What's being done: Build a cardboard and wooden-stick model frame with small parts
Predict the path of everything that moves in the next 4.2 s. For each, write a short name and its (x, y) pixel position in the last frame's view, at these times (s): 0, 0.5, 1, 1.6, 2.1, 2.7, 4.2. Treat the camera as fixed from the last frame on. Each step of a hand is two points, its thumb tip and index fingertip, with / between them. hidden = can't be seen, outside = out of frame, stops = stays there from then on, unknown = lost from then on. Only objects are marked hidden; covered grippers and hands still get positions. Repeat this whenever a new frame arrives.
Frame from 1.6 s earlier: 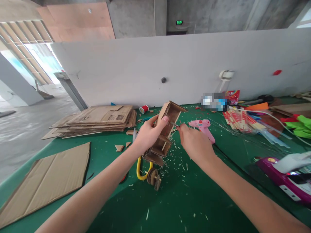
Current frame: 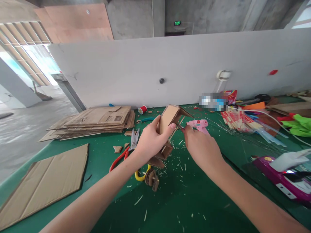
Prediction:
cardboard and wooden-stick model frame: (165, 135) (165, 135) (157, 137) (161, 128) (162, 128) stops
slim metal utility knife: (182, 128) (181, 127) (180, 126) (179, 123) (177, 126) (171, 137) (178, 128)
left hand: (173, 125)/(163, 116) (172, 125)/(160, 115) (144, 115)/(162, 128) (159, 126)/(157, 113) (161, 129)/(157, 112) stops
right hand: (189, 137)/(184, 137) (186, 142)/(180, 140) (183, 129)/(181, 136) (182, 124)/(180, 131) (179, 130)/(177, 136) (174, 140)/(172, 144) (177, 135)/(174, 138)

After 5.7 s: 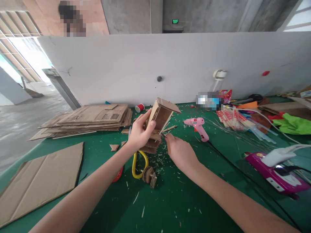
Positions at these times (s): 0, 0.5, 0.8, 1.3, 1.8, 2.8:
left hand: (156, 120)/(155, 111) (152, 118)/(154, 122) unknown
right hand: (169, 140)/(168, 142) (175, 141)/(170, 139) (173, 140)/(171, 143) (171, 138)/(173, 143) (159, 147)/(163, 136) (158, 147)/(163, 133)

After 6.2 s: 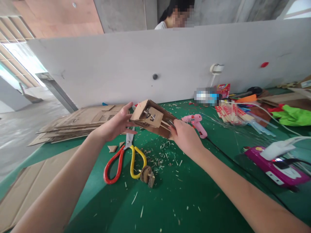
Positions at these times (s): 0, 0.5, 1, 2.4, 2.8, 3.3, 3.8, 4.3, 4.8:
cardboard and wooden-stick model frame: (153, 119) (147, 130) (146, 130) (148, 132) stops
slim metal utility knife: (167, 134) (168, 133) (163, 137) (161, 137) stops
left hand: (129, 110)/(136, 103) (132, 134)/(136, 122) (133, 137)/(135, 127) (138, 141)/(140, 130) (136, 140)/(138, 129) (137, 139)/(139, 130) (137, 139)/(138, 129) stops
right hand: (173, 127)/(172, 129) (170, 138)/(168, 142) (165, 138)/(166, 147) (162, 138)/(160, 145) stops

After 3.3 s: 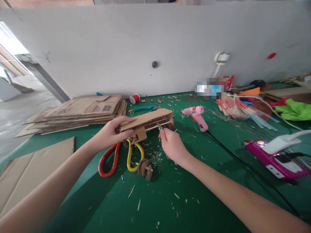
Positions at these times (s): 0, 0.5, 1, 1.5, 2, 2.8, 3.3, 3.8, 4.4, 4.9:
slim metal utility knife: (160, 128) (159, 129) (159, 128) (159, 129) (159, 130) (159, 130) (160, 129) (158, 131) (154, 135) (169, 144)
left hand: (133, 131)/(135, 121) (133, 131)/(135, 121) (133, 129)/(135, 120) (133, 128)/(134, 119) (134, 128)/(135, 119) (134, 130)/(134, 119) (133, 129)/(135, 120) (134, 130)/(135, 119) (139, 134)/(139, 121) (140, 137)/(142, 122)
right hand: (161, 130)/(159, 138) (160, 131)/(159, 139) (160, 131)/(159, 139) (161, 130)/(160, 139) (161, 130)/(160, 140) (161, 131)/(161, 141) (161, 131)/(161, 139) (159, 132)/(159, 141) (155, 135)/(156, 144) (156, 127)/(161, 135)

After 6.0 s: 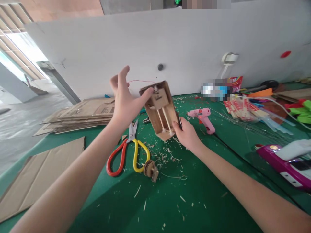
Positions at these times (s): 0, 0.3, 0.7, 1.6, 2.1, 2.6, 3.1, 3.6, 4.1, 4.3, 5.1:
cardboard and wooden-stick model frame: (160, 110) (160, 111) (159, 114) (156, 122) (156, 125) (153, 124) (156, 126) (162, 118) (160, 115) (160, 113) (153, 121)
slim metal utility knife: (180, 122) (178, 127) (188, 117) (177, 128) (177, 132) (171, 135) (177, 134) (173, 131) (178, 125) (180, 122) (176, 136)
left hand: (151, 94)/(136, 68) (153, 100)/(141, 86) unknown
right hand: (173, 122)/(173, 124) (171, 125)/(170, 127) (177, 114)/(175, 114) (163, 137)/(164, 126) (165, 139)/(167, 134) (161, 141)/(163, 135) (164, 139)/(163, 139) (169, 131)/(168, 133) (164, 128)/(164, 128) (168, 125)/(169, 131) (159, 138)/(161, 130)

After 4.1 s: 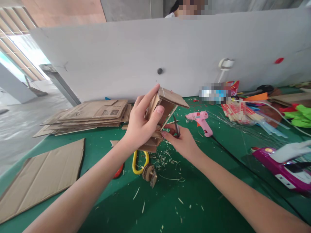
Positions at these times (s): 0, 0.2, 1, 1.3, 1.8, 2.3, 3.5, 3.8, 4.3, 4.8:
cardboard and wooden-stick model frame: (159, 118) (159, 117) (152, 123) (151, 124) (151, 124) (154, 125) (157, 124) (153, 121) (157, 124) (155, 122)
slim metal utility knife: (176, 127) (178, 125) (175, 139) (174, 139) (173, 135) (176, 130) (179, 130) (174, 129) (179, 130) (176, 128)
left hand: (163, 107)/(160, 87) (159, 104)/(157, 85) (140, 98)/(147, 96) (139, 99)/(145, 95) (141, 100)/(146, 95) (143, 101)/(146, 95) (152, 109)/(151, 95) (146, 106)/(146, 97) (152, 109)/(151, 96) (148, 108)/(144, 96)
right hand: (163, 131)/(163, 130) (167, 128)/(168, 133) (158, 140)/(160, 132) (158, 138)/(160, 132) (159, 139)/(160, 132) (160, 130)/(162, 125) (163, 130)/(164, 127) (160, 134)/(163, 132) (164, 130)/(165, 127) (162, 131)/(164, 129)

